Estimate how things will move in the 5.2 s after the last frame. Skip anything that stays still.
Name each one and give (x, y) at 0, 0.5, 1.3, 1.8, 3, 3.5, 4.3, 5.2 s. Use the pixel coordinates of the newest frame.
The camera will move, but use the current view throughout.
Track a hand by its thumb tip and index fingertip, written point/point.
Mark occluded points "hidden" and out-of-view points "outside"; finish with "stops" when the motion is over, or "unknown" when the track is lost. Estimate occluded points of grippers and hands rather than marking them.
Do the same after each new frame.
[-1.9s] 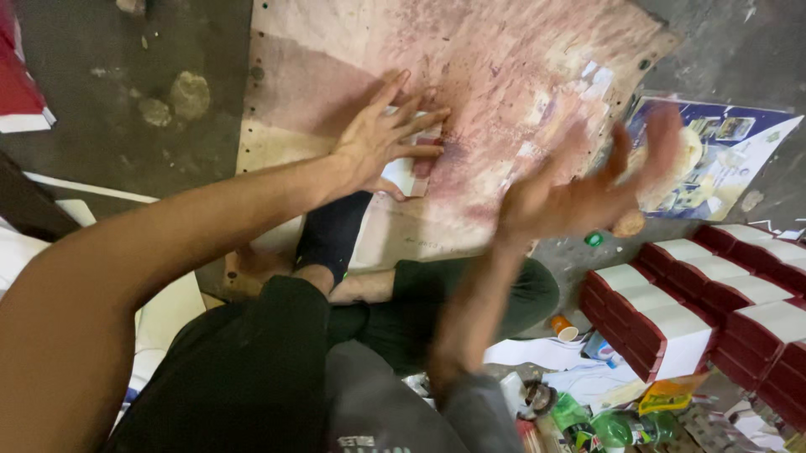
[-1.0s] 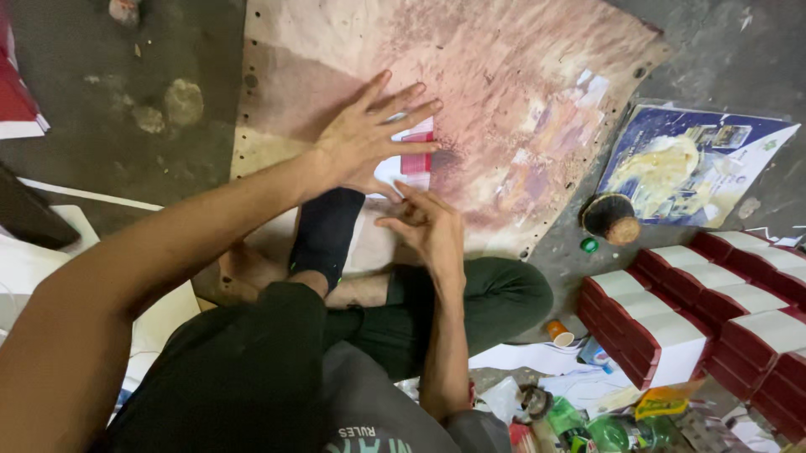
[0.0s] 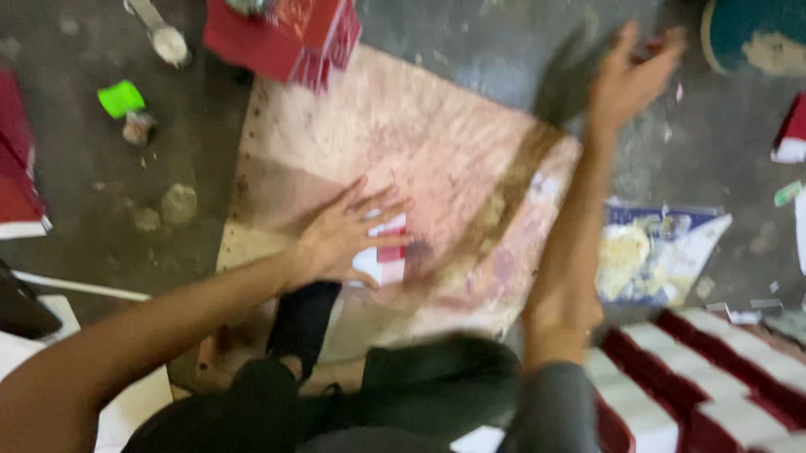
red and white box-blank stack with folded flaps: (380, 249) (378, 245) (365, 248) (367, 247) (368, 248) (348, 260) (391, 259) (370, 235)
dark rectangular block: hidden (657, 40) (410, 235) (434, 241) (458, 179) stops
left hand: (374, 291)/(412, 235) (378, 285)/(414, 233) (365, 290)/(366, 219) (362, 290)/(365, 222) (369, 267)/(375, 237) (341, 273)/(355, 247) (367, 261)/(381, 244) (341, 239)/(331, 221)
right hand: outside (609, 25)/(636, 4) (412, 234)/(439, 216) (415, 239)/(444, 220) (416, 240)/(430, 223) (363, 276)/(375, 246) (396, 260)/(442, 248) (388, 261)/(393, 260)

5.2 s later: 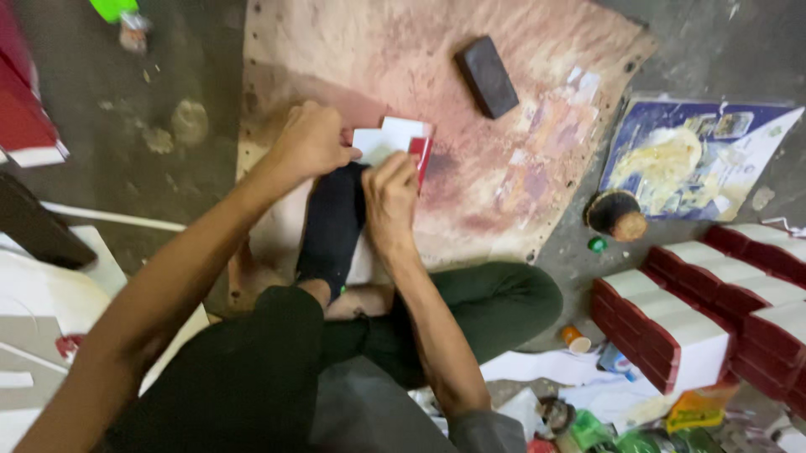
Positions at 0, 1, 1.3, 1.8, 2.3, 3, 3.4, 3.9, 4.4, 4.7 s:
left hand: (362, 153)/(350, 135) (395, 166)/(386, 144) (419, 166)/(405, 157) (415, 167)/(401, 160) (426, 157)/(411, 140) (424, 158)/(410, 134) (425, 157)/(411, 132) (377, 204)/(418, 160) (391, 223)/(424, 167) (396, 221)/(426, 167)
right hand: (412, 178)/(417, 177) (396, 182)/(411, 151) (424, 184)/(433, 152) (523, 110)/(498, 115) (523, 114)/(492, 127) (550, 174)/(525, 164) (473, 145)/(462, 145) (405, 177)/(422, 175) (526, 154)/(508, 166) (523, 156)/(502, 164)

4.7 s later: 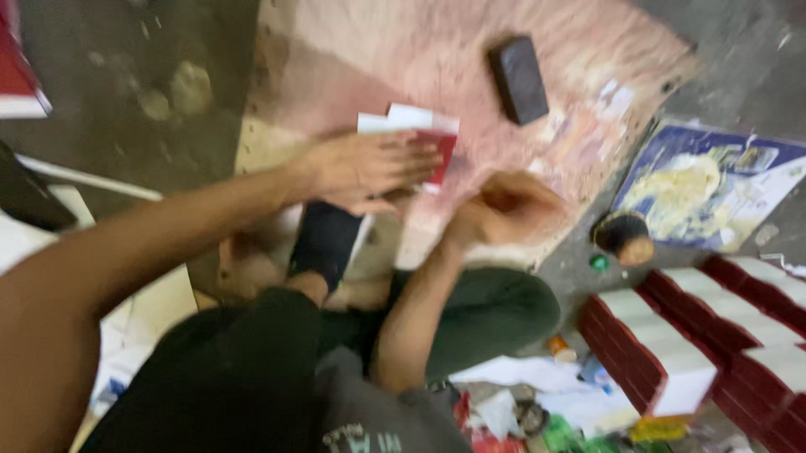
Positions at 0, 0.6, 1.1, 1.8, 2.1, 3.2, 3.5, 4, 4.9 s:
red and white box-blank stack with folded flaps: (409, 147) (411, 146) (408, 146) (408, 143) (406, 141) (411, 140) (407, 184) (376, 183) (373, 199)
dark rectangular block: (519, 79) (486, 144) (488, 166) (448, 152) (444, 142) (517, 77) stops
left hand: (402, 219)/(440, 167) (405, 212)/(428, 168) (401, 202)/(420, 165) (396, 199)/(414, 165) (391, 198)/(408, 165) (441, 179)/(425, 122) (401, 181)/(430, 156) (325, 200)/(356, 176) (327, 212)/(349, 185)
right hand: (547, 173)/(523, 177) (478, 133)/(524, 124) (471, 154)/(506, 145) (458, 152)/(498, 143) (451, 146)/(492, 133) (465, 153)/(482, 137) (428, 184)/(438, 164) (388, 214)/(449, 152) (388, 229)/(413, 143)

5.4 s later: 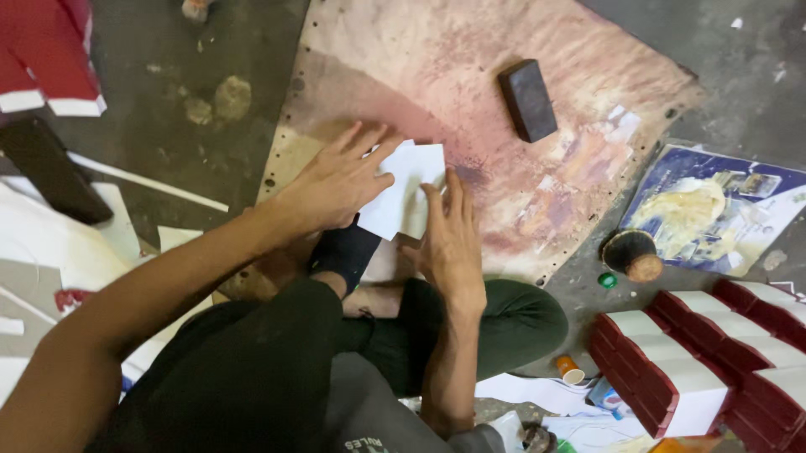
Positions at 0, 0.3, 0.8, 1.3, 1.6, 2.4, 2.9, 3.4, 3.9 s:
red and white box-blank stack with folded flaps: (403, 189) (399, 189) (391, 198) (390, 196) (395, 198) (425, 172) (406, 171) (424, 174) (427, 173)
left hand: (354, 200)/(382, 180) (352, 217)/(383, 186) (363, 200)/(385, 184) (351, 209)/(383, 191) (353, 207)/(386, 189) (413, 190)/(412, 163) (399, 174)/(399, 171) (433, 186)/(416, 174) (441, 185)/(427, 173)
right hand: (408, 247)/(436, 178) (390, 245)/(427, 175) (396, 245)/(419, 161) (400, 236)/(426, 163) (405, 232)/(452, 179) (434, 197)/(438, 194) (394, 194)/(408, 171) (432, 204)/(448, 174) (551, 215)/(587, 201)

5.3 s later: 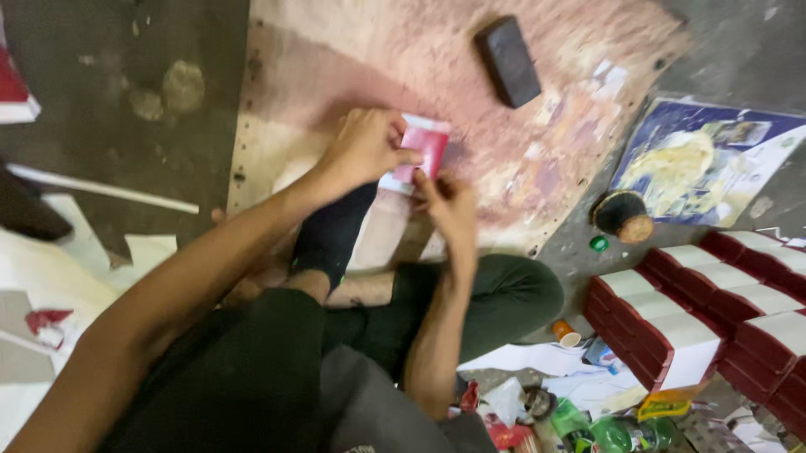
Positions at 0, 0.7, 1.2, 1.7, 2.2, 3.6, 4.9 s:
red and white box-blank stack with folded flaps: (412, 154) (404, 150) (402, 149) (406, 148) (396, 141) (407, 149) (410, 147)
dark rectangular block: (509, 62) (509, 62) (509, 62) (495, 136) (442, 144) (475, 159) (513, 67)
left hand: (418, 160)/(404, 123) (383, 230)/(422, 170) (398, 219)/(427, 164) (397, 217)/(419, 167) (395, 207)/(409, 166) (378, 195)/(389, 160) (420, 161)/(430, 124)
right hand: (426, 165)/(424, 171) (481, 150)/(521, 140) (483, 86)/(536, 79) (467, 135)/(512, 123) (444, 152)/(481, 139) (444, 158)/(489, 134) (445, 177)/(472, 149)

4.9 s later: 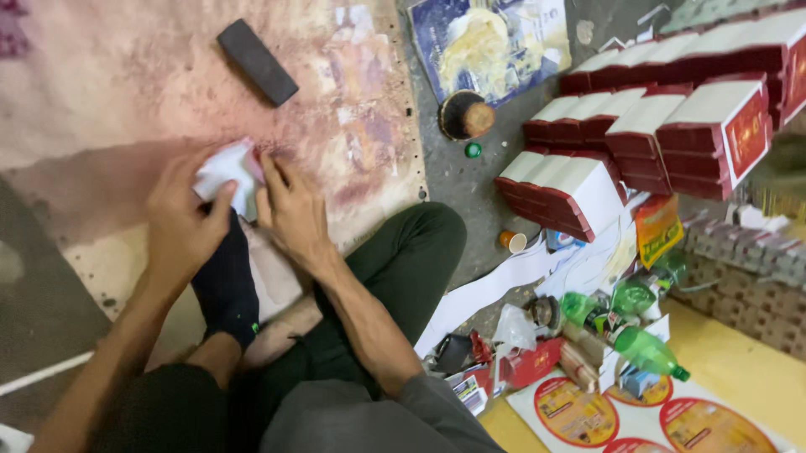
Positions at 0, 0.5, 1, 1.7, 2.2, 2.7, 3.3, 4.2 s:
red and white box-blank stack with folded flaps: (229, 176) outside outside outside outside outside outside hidden
red gold-printed box-blank stack with white backs: hidden outside outside outside outside (136, 38) (229, 213) (223, 256)
left hand: (235, 182)/(214, 147) outside outside outside outside outside (211, 231)/(201, 208) (188, 265)/(197, 262)
right hand: (273, 180)/(272, 144) outside outside (4, 12)/outside outside (166, 84)/(212, 19) (252, 226)/(245, 193) (255, 258)/(249, 209)

